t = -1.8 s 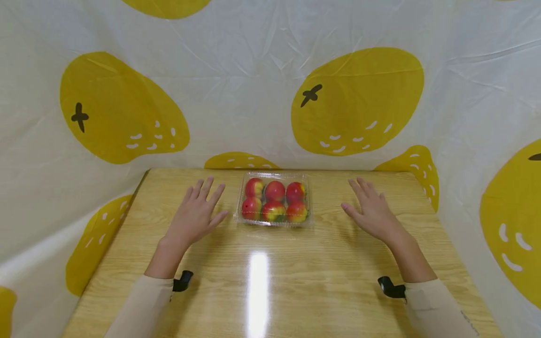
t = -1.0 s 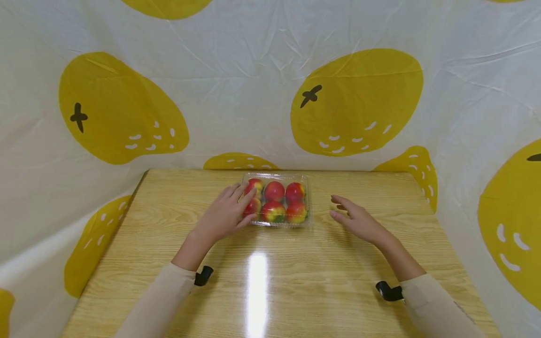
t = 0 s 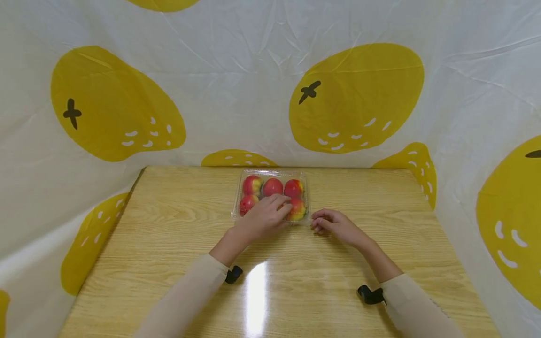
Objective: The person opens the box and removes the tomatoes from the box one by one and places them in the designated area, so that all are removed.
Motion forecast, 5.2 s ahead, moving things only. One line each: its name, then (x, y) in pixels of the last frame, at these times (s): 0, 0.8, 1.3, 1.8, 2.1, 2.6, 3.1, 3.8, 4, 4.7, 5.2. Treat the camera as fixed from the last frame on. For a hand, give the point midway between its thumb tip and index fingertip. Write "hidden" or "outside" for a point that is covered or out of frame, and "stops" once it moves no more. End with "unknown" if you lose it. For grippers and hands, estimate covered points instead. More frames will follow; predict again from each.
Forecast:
left hand: (297, 217) (309, 222) (309, 220) (309, 217) stops

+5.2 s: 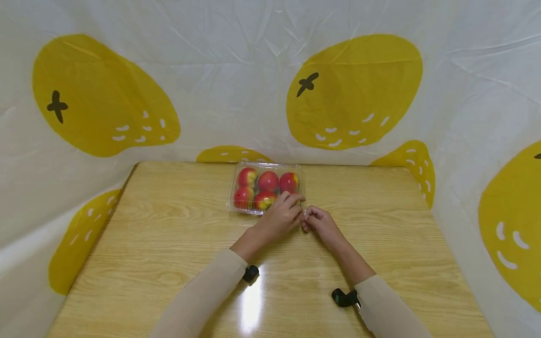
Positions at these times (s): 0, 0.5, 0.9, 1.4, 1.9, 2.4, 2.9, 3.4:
left hand: (308, 213) (308, 211) (299, 210) (278, 207) (252, 208) (240, 206) (233, 211) (233, 211)
right hand: (309, 218) (309, 219) (311, 217) (312, 215) (303, 218) (288, 223) (259, 220) (243, 216)

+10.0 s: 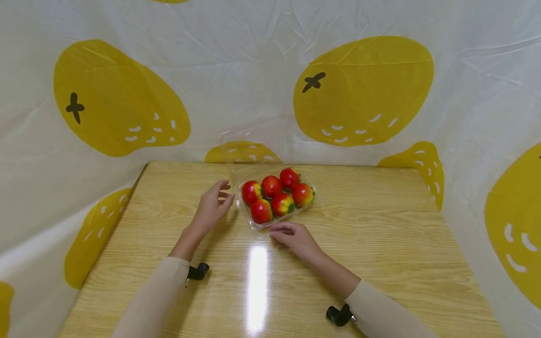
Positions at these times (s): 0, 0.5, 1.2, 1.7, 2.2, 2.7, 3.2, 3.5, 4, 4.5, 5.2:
red and yellow tomato: (303, 195) (303, 195) (303, 195) (303, 195) (303, 195) (303, 197) (303, 197) (302, 198) (306, 197) (322, 187) (357, 170)
left hand: (237, 189) (244, 202) (252, 211) stops
right hand: (276, 233) (303, 220) (334, 196) (325, 187) (310, 194) (308, 198) (305, 199) (305, 199) (309, 197) (326, 186) (363, 167)

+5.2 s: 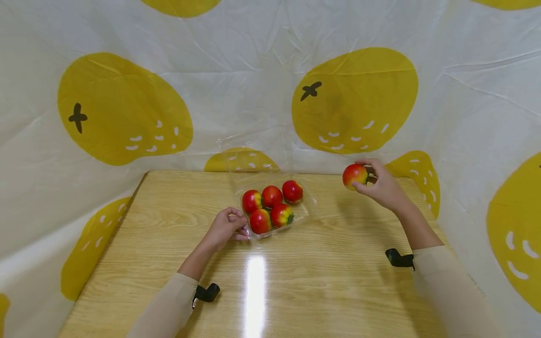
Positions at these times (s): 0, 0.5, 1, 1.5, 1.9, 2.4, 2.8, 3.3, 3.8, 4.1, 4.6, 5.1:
red and yellow tomato: (355, 177) (372, 170) (362, 178) (353, 180) (352, 181) stops
right hand: (360, 174) (376, 165) (365, 173) (357, 176) (354, 177) (354, 176) (354, 177) (359, 176) (364, 175) (354, 176) (324, 183) (305, 188)

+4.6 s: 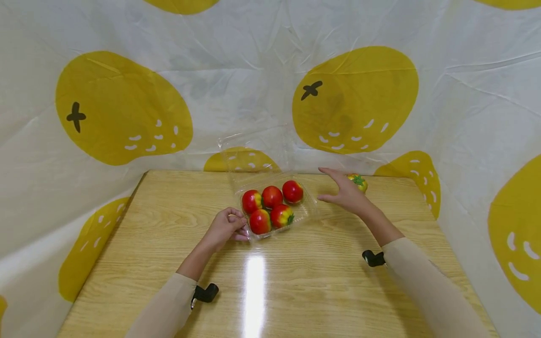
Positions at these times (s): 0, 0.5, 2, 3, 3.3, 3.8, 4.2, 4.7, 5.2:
red and yellow tomato: (292, 192) (292, 192) (298, 185) (327, 180) (340, 178) (370, 172) (386, 173) (387, 180) (379, 185)
right hand: (325, 183) (306, 188) (303, 186) (331, 177) (345, 177) (375, 169) (392, 170) (394, 177) (389, 184)

